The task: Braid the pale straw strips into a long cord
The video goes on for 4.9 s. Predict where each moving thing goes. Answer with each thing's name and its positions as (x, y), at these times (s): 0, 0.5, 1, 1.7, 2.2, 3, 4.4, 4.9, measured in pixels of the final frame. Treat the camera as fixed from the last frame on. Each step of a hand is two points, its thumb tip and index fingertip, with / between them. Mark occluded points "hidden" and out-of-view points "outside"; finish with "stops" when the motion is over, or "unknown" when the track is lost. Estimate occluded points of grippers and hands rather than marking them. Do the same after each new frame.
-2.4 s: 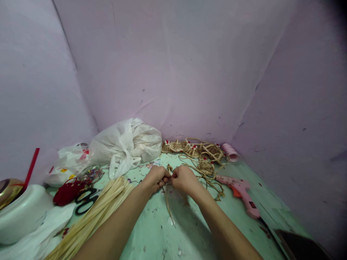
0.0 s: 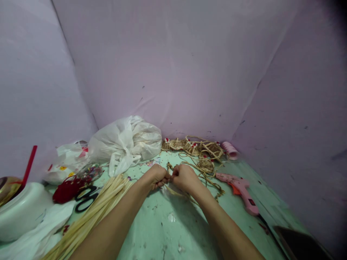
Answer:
left hand: (170, 178)/(169, 180) (168, 178)/(162, 176) (166, 180)/(164, 181) (169, 178)/(167, 181) unknown
right hand: (175, 178)/(173, 178) (172, 170)/(174, 176) (169, 178)/(172, 181) (171, 178)/(172, 179) (172, 181)/(169, 181) (173, 178)/(173, 181) (169, 180)/(169, 181) (170, 181)/(170, 182)

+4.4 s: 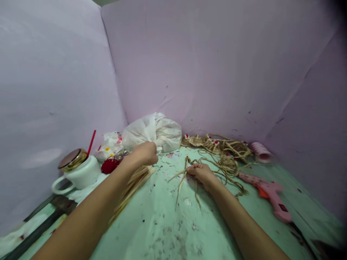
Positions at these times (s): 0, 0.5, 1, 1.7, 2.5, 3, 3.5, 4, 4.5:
pale straw strip: hidden (127, 185) (169, 183) (168, 186) (191, 209) (205, 205) (213, 201) (208, 195) (214, 207)
left hand: (152, 158)/(153, 159) (144, 169)/(143, 170) (179, 172)/(180, 173) (182, 171)/(178, 173) (185, 174)/(187, 175) (185, 175)/(184, 177) (186, 171)/(186, 173) (184, 172)/(183, 172) (185, 171)/(183, 171)

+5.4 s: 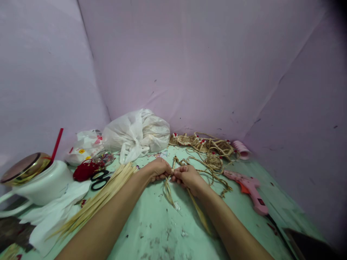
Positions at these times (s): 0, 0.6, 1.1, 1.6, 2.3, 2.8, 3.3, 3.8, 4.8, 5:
pale straw strip: (198, 209) (197, 201) (194, 208) (196, 210) (192, 208) (191, 209) (193, 207) (193, 206) (213, 208) (200, 207)
right hand: (173, 173)/(173, 177) (182, 185)/(187, 192) (184, 198)/(189, 205) (184, 200)/(188, 206) (175, 173)/(174, 174) (168, 177)/(174, 185) (182, 170)/(182, 174) (179, 179)/(184, 182) (195, 186)/(192, 186) (185, 176)/(183, 177)

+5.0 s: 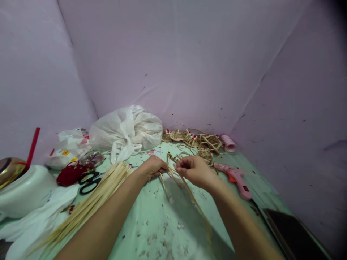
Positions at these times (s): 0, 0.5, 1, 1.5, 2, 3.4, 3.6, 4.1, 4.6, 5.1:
braided straw cord: (168, 168) (168, 166) (169, 166) (168, 167) (167, 167) (170, 160) (167, 165) (168, 167) stops
pale straw strip: (194, 200) (192, 201) (184, 202) (188, 202) (185, 199) (186, 200) (188, 198) (181, 197) (197, 199) (163, 207)
right hand: (180, 171)/(177, 173) (172, 171)/(171, 169) (169, 170)/(170, 171) (174, 170)/(173, 173) (174, 163)/(173, 167) (170, 168)/(171, 169) (168, 167)/(171, 170) (171, 171)/(170, 172) (174, 172)/(173, 175) (170, 174)/(170, 179)

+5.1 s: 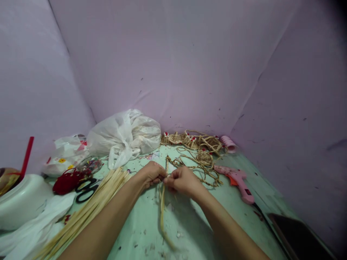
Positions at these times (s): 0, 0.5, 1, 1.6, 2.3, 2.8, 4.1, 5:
braided straw cord: (166, 173) (167, 172) (166, 173) (166, 172) (166, 172) (170, 167) (167, 174) (169, 168)
pale straw strip: (162, 214) (166, 203) (153, 215) (149, 214) (154, 210) (153, 214) (159, 208) (145, 231)
left hand: (168, 176)/(163, 176) (166, 176)/(163, 176) (163, 177)/(160, 177) (164, 176)/(160, 175) (163, 176)/(162, 178) (173, 183)/(171, 183) (169, 176)/(163, 178) unknown
right hand: (169, 179)/(169, 184) (167, 176)/(167, 178) (167, 174)/(168, 179) (170, 172)/(167, 172) (168, 175)/(169, 175) (171, 177)/(172, 177) (175, 171)/(173, 173) (171, 180)/(171, 179)

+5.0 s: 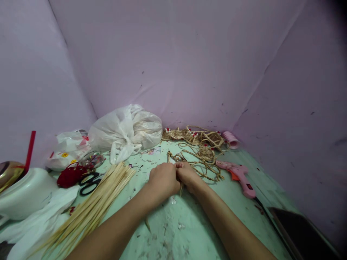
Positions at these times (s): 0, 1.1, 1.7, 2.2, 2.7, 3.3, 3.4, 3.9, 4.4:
braided straw cord: (170, 162) (169, 170) (171, 171) (171, 169) (170, 168) (170, 167) stops
pale straw strip: (147, 222) (181, 204) (184, 197) hidden hidden (183, 203) stops
pale straw strip: hidden hidden hidden (113, 207) (173, 193) (197, 195) (193, 189) (191, 192) (198, 187)
right hand: (172, 174)/(172, 173) (176, 173)/(173, 175) (172, 163)/(173, 164) (132, 173)/(134, 181) (161, 157)/(164, 157) (174, 167)/(175, 168) (174, 169)/(176, 170) (175, 167)/(174, 170) (179, 164)/(180, 167)

